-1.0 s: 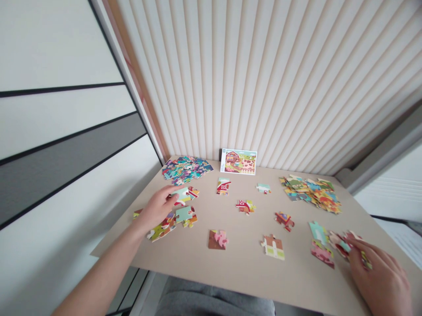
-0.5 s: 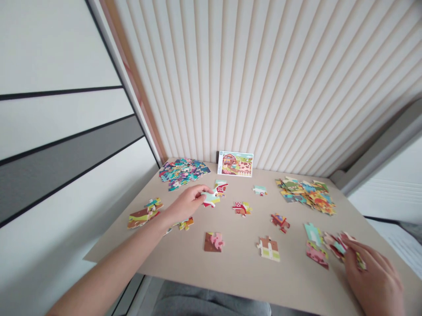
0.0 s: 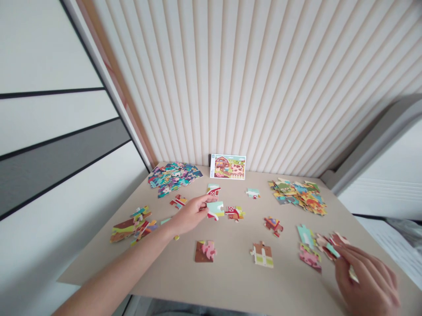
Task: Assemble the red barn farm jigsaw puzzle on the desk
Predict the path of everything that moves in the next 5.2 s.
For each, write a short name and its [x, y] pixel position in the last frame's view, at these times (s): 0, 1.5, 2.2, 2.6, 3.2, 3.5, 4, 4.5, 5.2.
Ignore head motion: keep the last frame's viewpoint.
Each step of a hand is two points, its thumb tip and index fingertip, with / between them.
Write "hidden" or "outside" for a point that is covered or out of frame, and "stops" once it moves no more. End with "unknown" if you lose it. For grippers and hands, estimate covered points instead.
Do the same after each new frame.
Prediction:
light blue sky puzzle piece with red roof edge: [216, 210] [230, 192] stops
left hand: [212, 210]/[219, 200] [208, 210]/[215, 205] [210, 214]/[216, 210] [210, 214]/[216, 211] [209, 214]/[216, 211] [210, 214]/[216, 211] [210, 214]/[216, 212] [186, 260]/[198, 251] [168, 268]/[178, 255]

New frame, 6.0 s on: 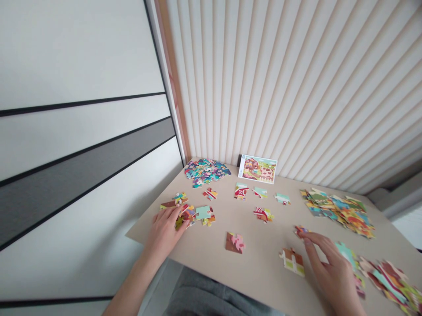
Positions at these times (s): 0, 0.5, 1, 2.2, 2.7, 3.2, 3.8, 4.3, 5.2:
barn door puzzle piece with purple patch: [189, 213] [221, 222] [259, 213] [251, 212] [250, 212] [255, 213] [255, 221] [256, 229] [250, 215]
left hand: [186, 219]/[184, 207] [213, 230]/[221, 212] [250, 214]/[258, 201] [246, 218]/[252, 203] [245, 218]/[250, 203] [248, 221]/[245, 213] [248, 230]/[254, 210] [251, 240]/[253, 221] [247, 227]/[248, 211]
right hand: [306, 244]/[301, 238] [282, 239]/[274, 232] [260, 206]/[255, 206] [261, 210]/[257, 202] [261, 210]/[257, 204] [262, 209]/[260, 203] [261, 210]/[256, 205] [256, 215]/[255, 205] [267, 206]/[263, 203]

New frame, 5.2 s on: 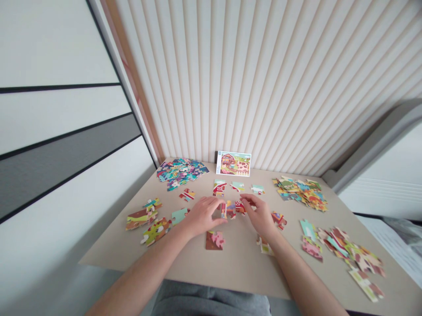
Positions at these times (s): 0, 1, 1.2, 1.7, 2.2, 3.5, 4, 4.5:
left hand: [226, 222]/[226, 206] [223, 216]/[223, 204] [222, 218]/[221, 203] [220, 216]/[219, 207] [220, 213]/[219, 205] [219, 210]/[220, 202] [219, 210]/[220, 202] [195, 232]/[202, 225]
right hand: [243, 199]/[240, 196] [240, 207]/[235, 202] [242, 207]/[236, 201] [245, 213]/[242, 198] [244, 213]/[240, 200] [247, 213]/[243, 202] [250, 212]/[246, 203] [252, 203]/[246, 199]

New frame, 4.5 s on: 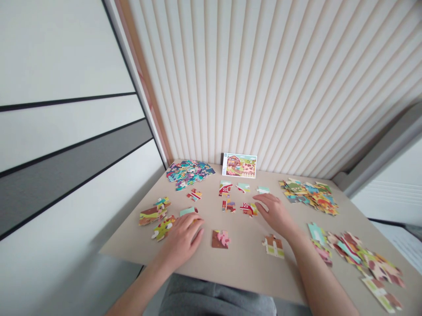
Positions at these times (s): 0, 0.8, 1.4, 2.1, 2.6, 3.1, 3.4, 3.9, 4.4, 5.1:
red barn puzzle piece with white stripe: [194, 195] [194, 195] [197, 195] [217, 208] [247, 198] [236, 191] stops
left hand: [202, 230]/[208, 224] [200, 229]/[205, 224] [197, 203]/[197, 196] [213, 212]/[221, 198] [224, 191]/[230, 187] [224, 200]/[230, 197] [224, 200]/[230, 196] stops
right hand: [258, 204]/[252, 200] [253, 206]/[246, 205] [251, 207]/[246, 206] [244, 208]/[238, 204] [249, 202]/[249, 190] [239, 192]/[239, 184] [238, 193]/[237, 186] [238, 194]/[237, 188] [237, 194]/[236, 190] [246, 193]/[241, 190]

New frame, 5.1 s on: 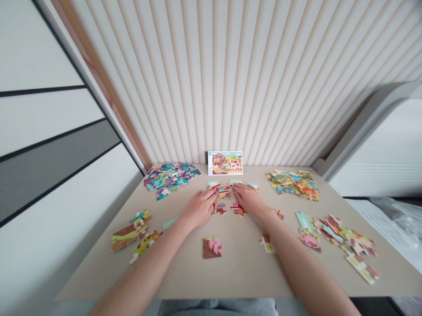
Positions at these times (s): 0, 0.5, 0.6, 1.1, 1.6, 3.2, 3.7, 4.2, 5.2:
red and orange puzzle piece with blue patch: [278, 214] [278, 214] [278, 214] [278, 214] [278, 214] [278, 214] [278, 214] [275, 214] [229, 201]
right hand: [235, 192]/[229, 188] [228, 198]/[222, 195] [228, 198]/[221, 195] [226, 199]/[219, 196] [227, 197]/[221, 194] [318, 274]/[310, 259] [311, 261]/[305, 245] [278, 220]/[277, 209] [235, 205]/[229, 193]

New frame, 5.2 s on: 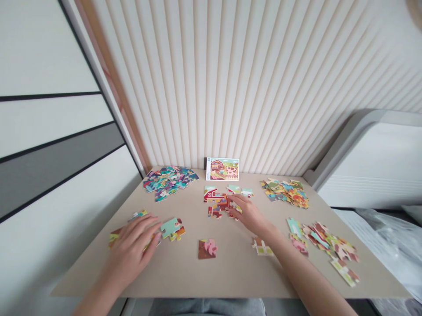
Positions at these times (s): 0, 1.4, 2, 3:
barn door puzzle piece with purple patch: [215, 212] [214, 221] stops
left hand: [159, 236]/[165, 225] [205, 236]/[213, 231] stops
right hand: [230, 209]/[225, 197] [227, 211]/[222, 204] [226, 212]/[221, 203] [235, 213]/[231, 204]

